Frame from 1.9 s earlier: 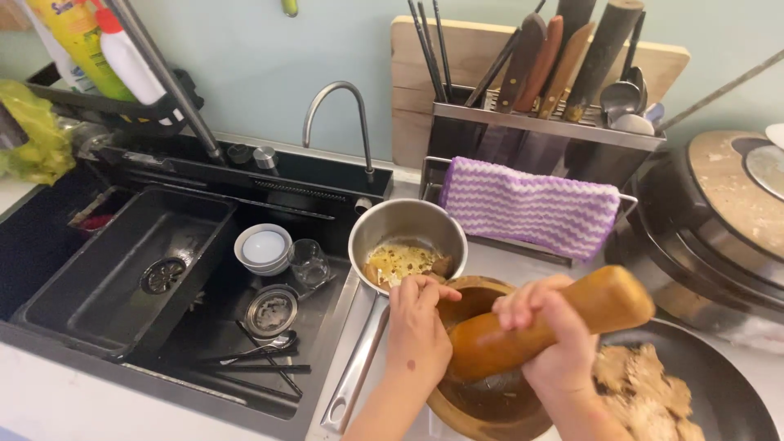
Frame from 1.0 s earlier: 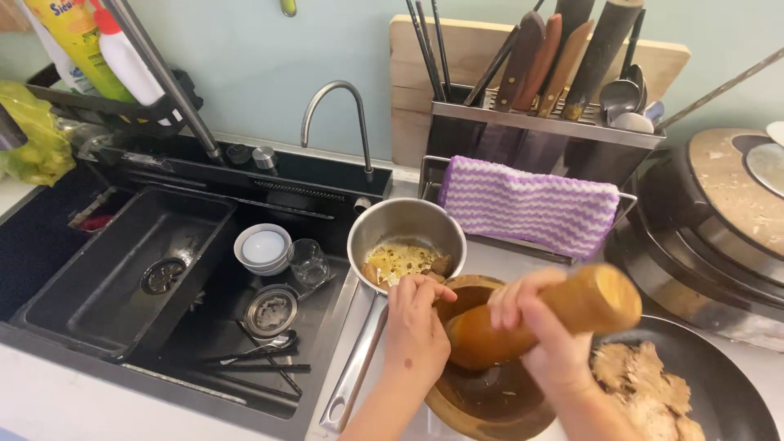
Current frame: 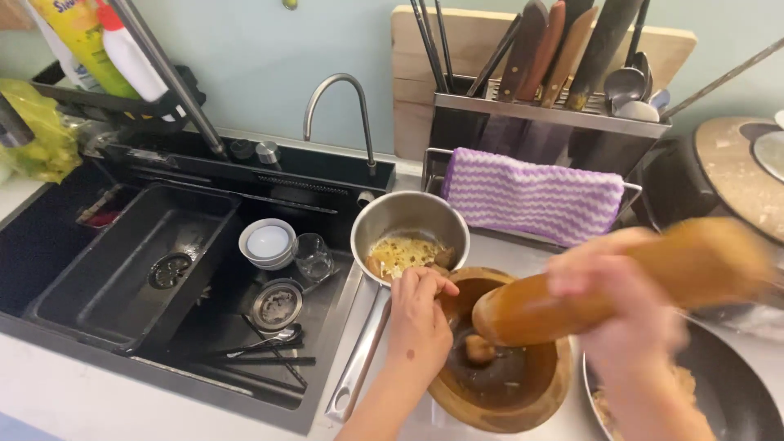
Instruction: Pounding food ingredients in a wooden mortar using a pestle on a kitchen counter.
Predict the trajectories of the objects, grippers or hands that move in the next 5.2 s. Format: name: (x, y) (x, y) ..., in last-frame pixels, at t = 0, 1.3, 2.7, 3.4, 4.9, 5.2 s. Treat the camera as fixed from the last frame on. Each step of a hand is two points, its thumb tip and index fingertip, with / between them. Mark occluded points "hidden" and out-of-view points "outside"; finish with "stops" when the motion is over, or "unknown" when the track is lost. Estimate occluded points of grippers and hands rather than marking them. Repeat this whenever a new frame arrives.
wooden pestle: (615, 285) (627, 283) (670, 319) (662, 328) (573, 327) (577, 325)
left hand: (430, 313)/(448, 297) (430, 313)/(450, 301) (478, 355)/(474, 347) (479, 341)/(474, 338) (505, 323)/(493, 311) (501, 318)/(488, 310)
right hand: (607, 262)/(598, 272) (632, 268)/(612, 275) (709, 297)/(679, 311) (674, 305)/(657, 321) (510, 332)/(515, 301) (514, 327)/(512, 297)

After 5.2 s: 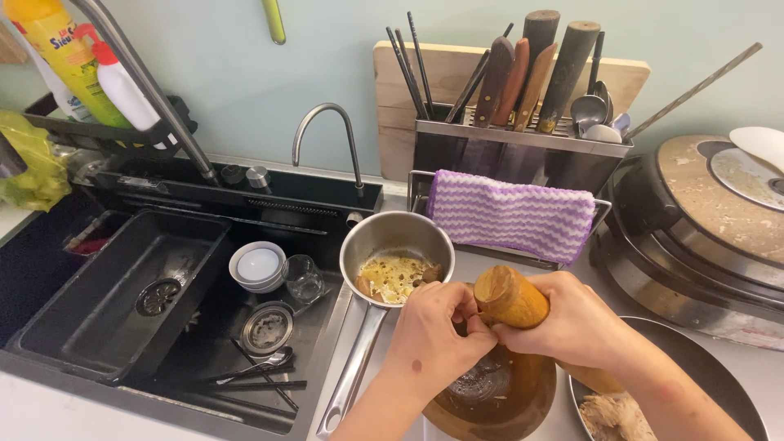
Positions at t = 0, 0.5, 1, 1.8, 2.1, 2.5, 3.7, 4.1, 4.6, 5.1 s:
wooden pestle: (549, 328) (587, 313) (608, 273) (573, 291) (633, 270) (614, 280) (541, 316) (545, 319) (519, 327) (558, 308)
left hand: (480, 324)/(467, 318) (416, 273)/(408, 273) (437, 296)/(441, 275) (424, 332)/(438, 297) (413, 329)/(422, 292) (414, 328)/(422, 292) (411, 328)/(423, 297) stops
right hand: (492, 333)/(490, 306) (522, 305)/(525, 295) (556, 253)/(555, 240) (534, 275)/(553, 261) (653, 234)/(643, 251) (670, 238)/(651, 263) (545, 288)/(546, 293) (539, 301)/(543, 293) (535, 291)/(534, 296) (561, 278)/(556, 282)

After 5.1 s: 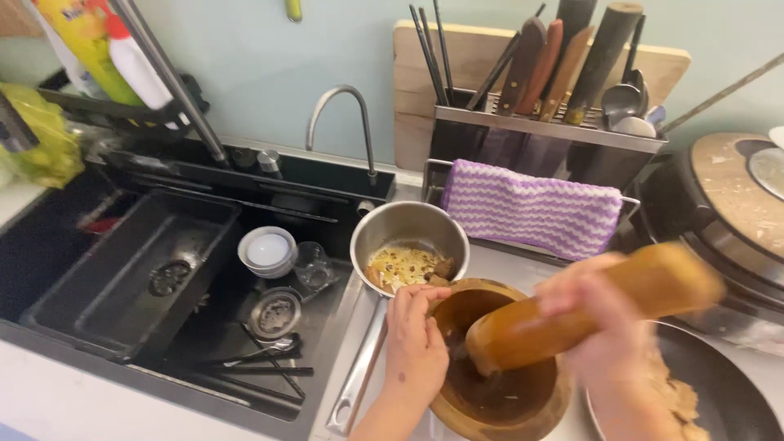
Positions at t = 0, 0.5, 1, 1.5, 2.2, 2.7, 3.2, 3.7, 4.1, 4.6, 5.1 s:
wooden pestle: (588, 310) (636, 291) (658, 314) (669, 303) (557, 323) (588, 334) (642, 317) (662, 313) (652, 307) (661, 304) (662, 299)
right hand: (593, 279)/(587, 281) (654, 270)/(638, 279) (753, 288)/(705, 304) outside/(731, 308) (536, 313)/(530, 313) (572, 331)/(557, 330) (683, 303)/(646, 310) outside/(718, 315) (726, 278)/(681, 296) outside/(737, 296) (780, 280)/(724, 297)

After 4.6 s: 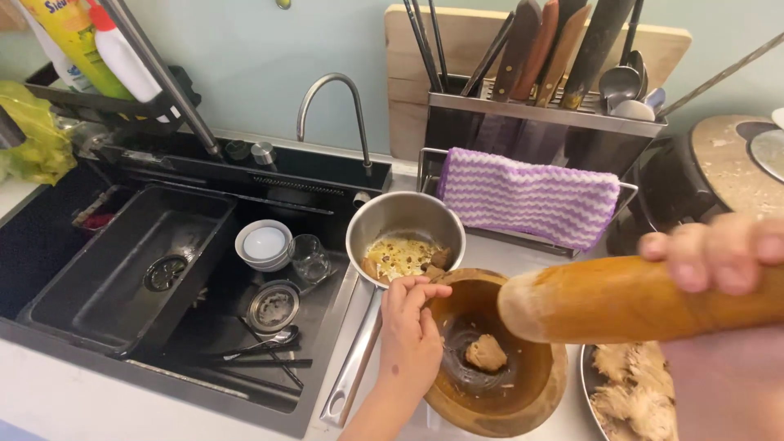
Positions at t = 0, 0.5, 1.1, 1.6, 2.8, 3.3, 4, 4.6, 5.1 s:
wooden pestle: (655, 296) (657, 292) (564, 323) (578, 317) (659, 301) (588, 293) (552, 298) (608, 287) (619, 275)
left hand: (422, 316)/(443, 298) (423, 315)/(442, 295) (423, 315)/(443, 297) (423, 313)/(444, 298) (488, 336)/(477, 323) (432, 320)/(453, 291) (423, 322)/(440, 279) stops
right hand: (783, 270)/(732, 287) (776, 270)/(720, 288) (544, 311)/(550, 308) (578, 308)/(565, 303) (777, 242)/(749, 264) (595, 273)/(585, 285) (565, 270)/(557, 279) (648, 259)/(635, 284) (693, 237)/(675, 264)

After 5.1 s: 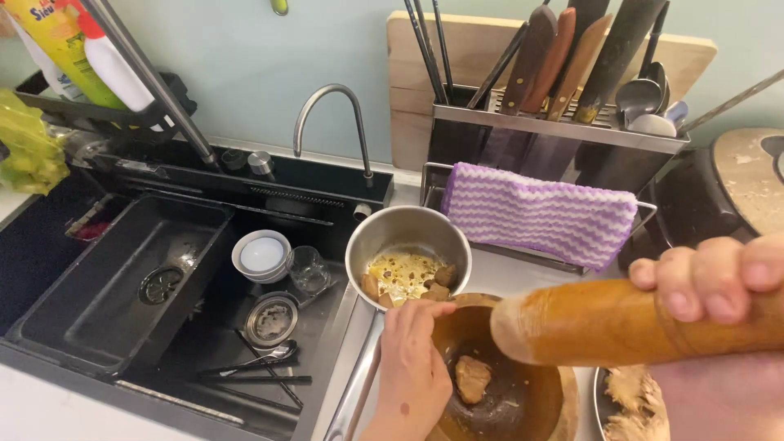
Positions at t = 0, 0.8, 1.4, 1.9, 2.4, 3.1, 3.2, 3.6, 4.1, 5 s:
wooden pestle: (655, 318) (636, 304) (593, 323) (544, 343) (579, 330) (613, 318) (544, 336) (551, 339) (554, 361) (559, 361)
left hand: (426, 353)/(446, 311) (425, 344)/(430, 310) (425, 347)/(432, 313) (422, 346)/(429, 314) (424, 340)/(417, 330) (418, 347)/(420, 332) stops
right hand: (750, 282)/(725, 311) (682, 252)/(677, 277) (557, 302)/(561, 310) (549, 304)/(548, 312) (575, 312)/(572, 320) (701, 270)/(685, 307) (536, 311)/(536, 313) (515, 332)/(531, 324) (511, 371)/(524, 352) (512, 389)/(518, 359)

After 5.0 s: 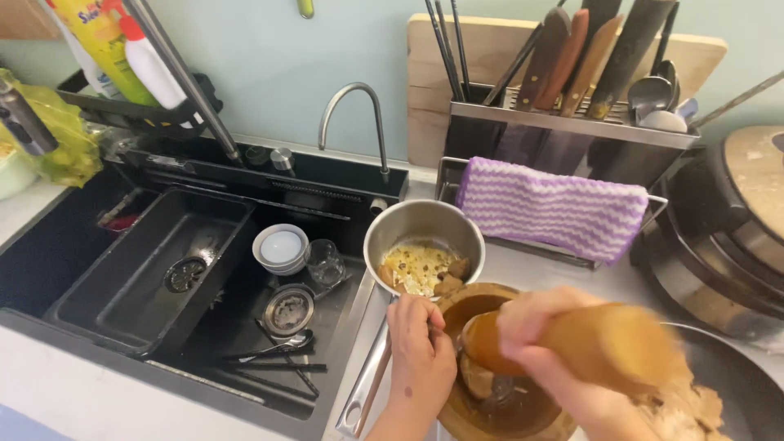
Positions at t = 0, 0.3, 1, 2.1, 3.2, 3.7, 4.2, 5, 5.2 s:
wooden pestle: (567, 347) (543, 372) (714, 362) (564, 349) (675, 314) (630, 307) (588, 328) (658, 328) (571, 343)
chunk of cooked meat: (475, 377) (487, 379) (526, 385) (506, 391) stops
left hand: (433, 340)/(434, 329) (434, 342)/(438, 329) (517, 387)/(487, 381) (441, 330)/(448, 304) stops
right hand: (523, 371)/(529, 345) (499, 388)/(512, 369) outside/(766, 356) (571, 304)/(567, 314) (771, 276)/(737, 300) (627, 271)/(619, 289) (563, 307)/(568, 312) (733, 293)/(708, 318) (563, 311)/(570, 307)

